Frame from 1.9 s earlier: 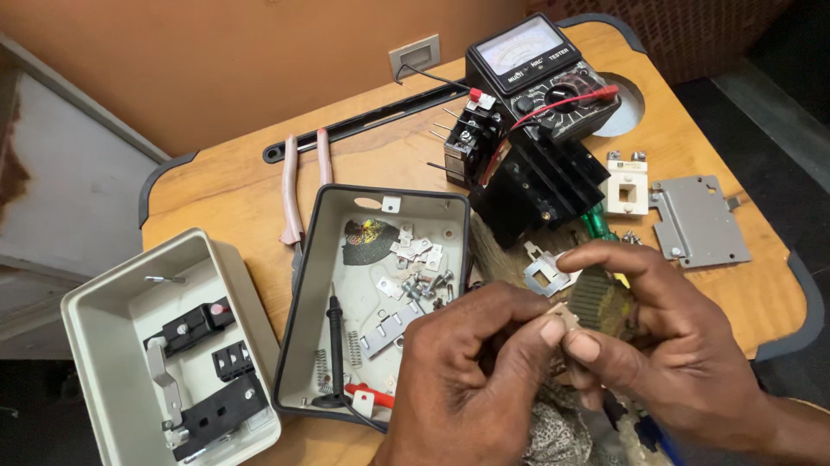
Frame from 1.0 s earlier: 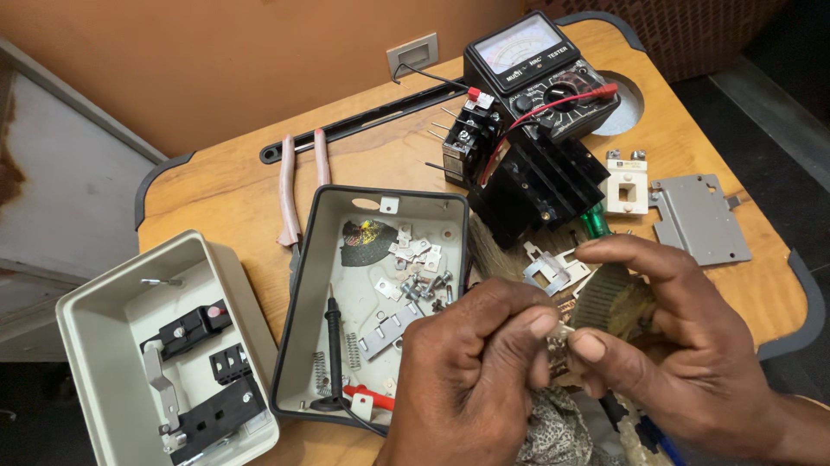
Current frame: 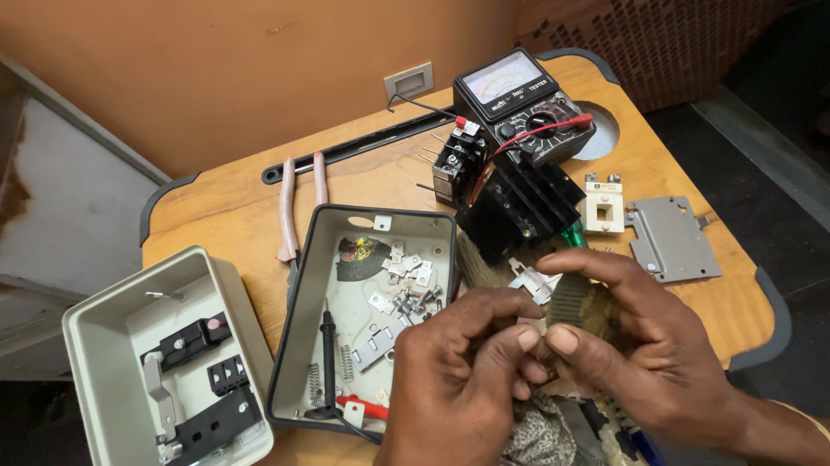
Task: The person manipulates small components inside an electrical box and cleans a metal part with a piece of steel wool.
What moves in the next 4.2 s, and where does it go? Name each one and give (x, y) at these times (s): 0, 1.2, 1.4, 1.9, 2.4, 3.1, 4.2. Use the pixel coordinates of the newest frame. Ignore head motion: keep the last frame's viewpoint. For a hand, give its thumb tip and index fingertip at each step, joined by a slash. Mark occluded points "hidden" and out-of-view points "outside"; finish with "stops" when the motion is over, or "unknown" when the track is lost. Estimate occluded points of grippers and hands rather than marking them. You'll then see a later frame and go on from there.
dark green abrasive disc piece: (580, 306) (573, 290) (585, 286) (558, 303) (552, 312) (550, 322) (548, 324)
left hand: (522, 328)/(542, 317) (509, 325)/(526, 335) (503, 318)/(516, 326) (506, 323)/(516, 330) (504, 322)/(517, 330) stops
right hand: (563, 341)/(545, 269) (563, 315)/(550, 251) (575, 307)/(564, 238) (546, 327)/(530, 260) (546, 337)/(525, 273) (541, 353)/(526, 281) (541, 353)/(521, 284)

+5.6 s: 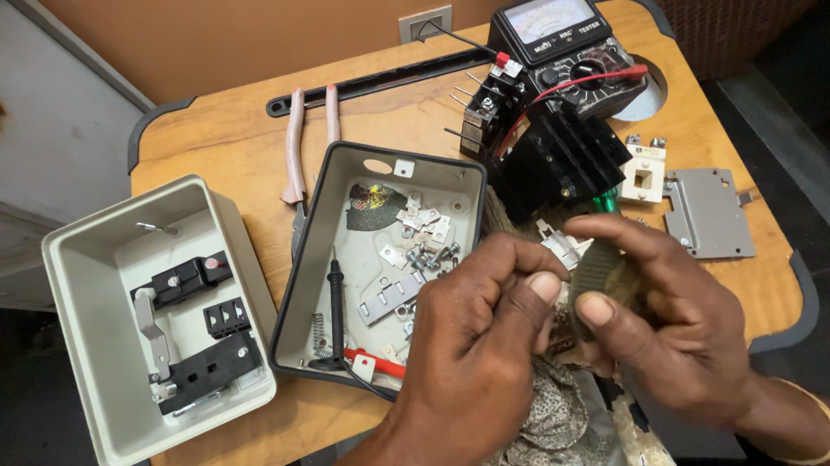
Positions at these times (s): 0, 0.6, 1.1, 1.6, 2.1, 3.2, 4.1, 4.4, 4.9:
dark green abrasive disc piece: (604, 273) (595, 285) (617, 265) (592, 292) (606, 269) (627, 256) (610, 246) (625, 280) (618, 264)
small flat metal contact strip: (562, 296) (566, 300) (569, 302) (566, 299) (564, 295) (569, 298) (559, 272) (569, 273) (577, 283)
left hand: (549, 283)/(563, 292) (550, 282)/(565, 295) (550, 291)/(564, 303) (547, 285)/(562, 298) (549, 282)/(566, 295) (552, 288)/(565, 294) (563, 281)/(569, 285) (555, 295)/(570, 289) (569, 300)/(576, 317)
right hand: (597, 306)/(583, 231) (585, 313)/(571, 242) (604, 290)/(590, 217) (583, 324)/(567, 250) (595, 297)/(578, 223) (630, 276)/(606, 237) (602, 278)/(580, 267) (611, 302)/(605, 228) (599, 288)/(584, 218)

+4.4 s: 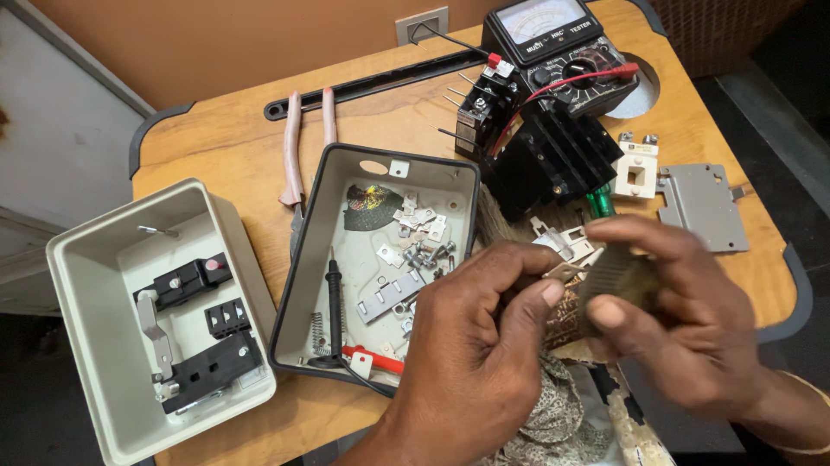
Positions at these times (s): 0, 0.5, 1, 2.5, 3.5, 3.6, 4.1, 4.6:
dark green abrasive disc piece: (619, 278) (611, 263) (608, 285) (605, 259) (601, 282) (612, 262) (603, 278) (604, 286)
left hand: (549, 293)/(563, 288) (563, 298)/(570, 315) (569, 297)/(572, 307) (571, 313)/(570, 328) (564, 302)/(569, 312) (568, 315)/(577, 310) (570, 302)/(569, 321) (565, 303)/(564, 310)
right hand: (605, 300)/(598, 227) (593, 286)/(577, 218) (599, 314)/(572, 247) (606, 289)/(573, 231) (600, 309)/(568, 256) (604, 287)/(574, 230) (599, 301)/(568, 248) (603, 313)/(575, 260)

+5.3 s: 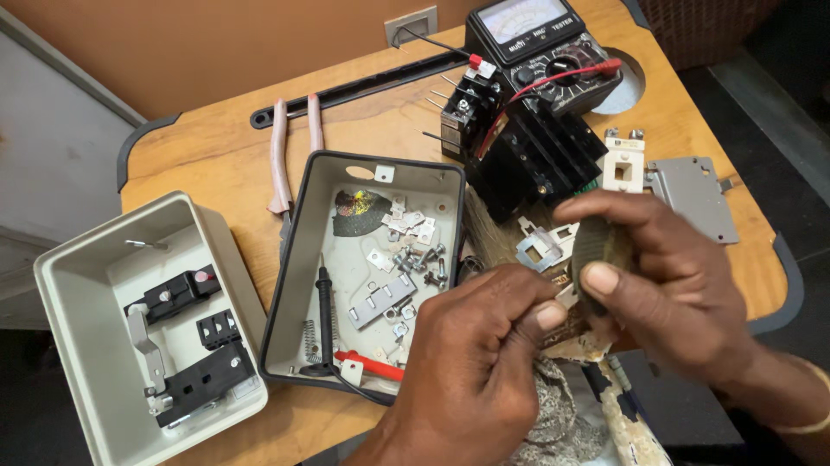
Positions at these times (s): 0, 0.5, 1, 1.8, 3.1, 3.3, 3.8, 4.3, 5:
dark green abrasive disc piece: (602, 249) (598, 259) (592, 274) (593, 269) (588, 265) (590, 277) (599, 257) (594, 252) (599, 265)
small flat metal contact strip: (567, 296) (563, 297) (560, 292) (554, 285) (546, 288) (551, 286) (557, 283) (573, 294) (567, 300)
left hand: (546, 313)/(559, 314) (545, 315)/(557, 309) (543, 302)/(548, 312) (542, 301)/(544, 315) (535, 293)/(538, 315) (536, 293)/(532, 316) (541, 296)/(546, 320) (548, 296)/(546, 316) (556, 310)/(560, 317)
right hand: (598, 274)/(574, 216) (591, 281)/(560, 227) (588, 302)/(554, 242) (579, 285)/(558, 234) (580, 286)/(563, 236) (577, 300)/(565, 247) (590, 269)/(576, 220) (589, 271)/(561, 226) (599, 284)/(559, 234)

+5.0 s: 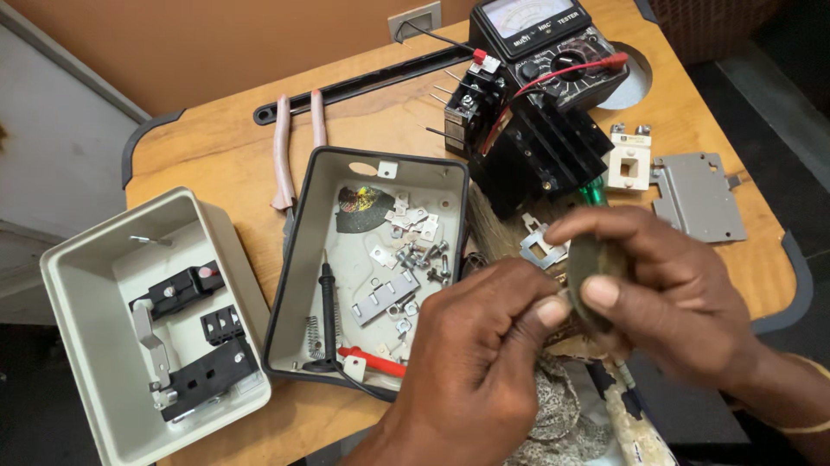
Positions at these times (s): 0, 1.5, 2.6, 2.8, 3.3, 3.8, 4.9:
dark green abrasive disc piece: (598, 263) (608, 251) (622, 241) (621, 243) (617, 246) (595, 330) (586, 273)
small flat metal contact strip: hidden hidden hidden hidden hidden (562, 328) (569, 308)
left hand: (554, 308)/(558, 315) (387, 275)/(386, 269) (399, 337)/(412, 315) (410, 324)/(416, 316) (380, 310)/(400, 280) (529, 346)/(553, 367) (559, 319)/(563, 314)
right hand: (598, 281)/(558, 232) (597, 275)/(596, 221) (605, 262)/(614, 217) (598, 263)/(611, 222) (599, 270)/(618, 224) (597, 317)/(565, 305) (598, 312)/(575, 311)

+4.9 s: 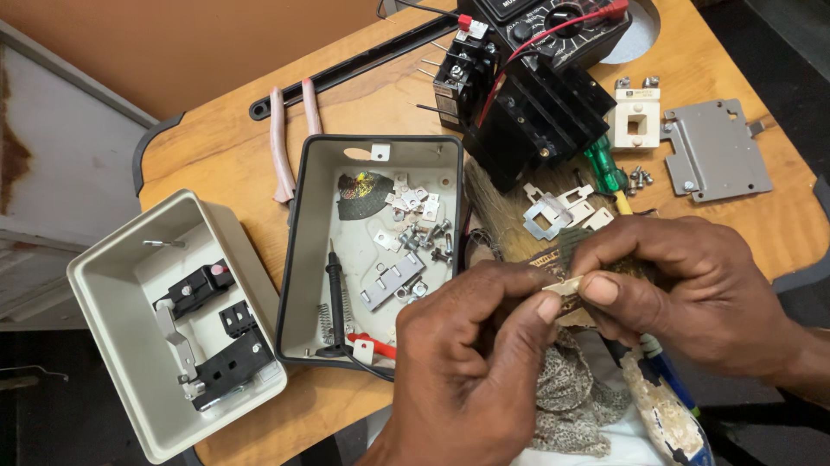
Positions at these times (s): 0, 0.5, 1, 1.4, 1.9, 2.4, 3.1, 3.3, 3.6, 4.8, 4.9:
dark green abrasive disc piece: (586, 249) (605, 249) (591, 257) (596, 256) (589, 262) (585, 255) (588, 257) (575, 282) (605, 236) (611, 258) (586, 272)
small flat metal contact strip: (565, 289) (557, 295) (548, 295) (550, 300) (545, 297) (542, 293) (543, 291) (532, 295) (546, 290) (527, 271) (530, 276)
left hand: (550, 303)/(556, 297) (538, 309)/(544, 319) (539, 309)/(547, 322) (535, 308)/(539, 323) (533, 307)/(539, 324) (531, 302)/(536, 319) (529, 306)/(533, 320) (524, 306)/(535, 319) (528, 301)/(526, 320) (520, 285)/(534, 279) (517, 286)/(538, 274)
right hand: (600, 290)/(577, 290) (606, 280)/(570, 210) (583, 279)/(552, 221) (591, 286)/(561, 227) (581, 294)/(553, 230) (579, 283)/(551, 228) (582, 278)/(556, 231) (575, 287)/(548, 236) (606, 261)/(581, 203) (603, 275)/(582, 200) (583, 301)/(556, 233)

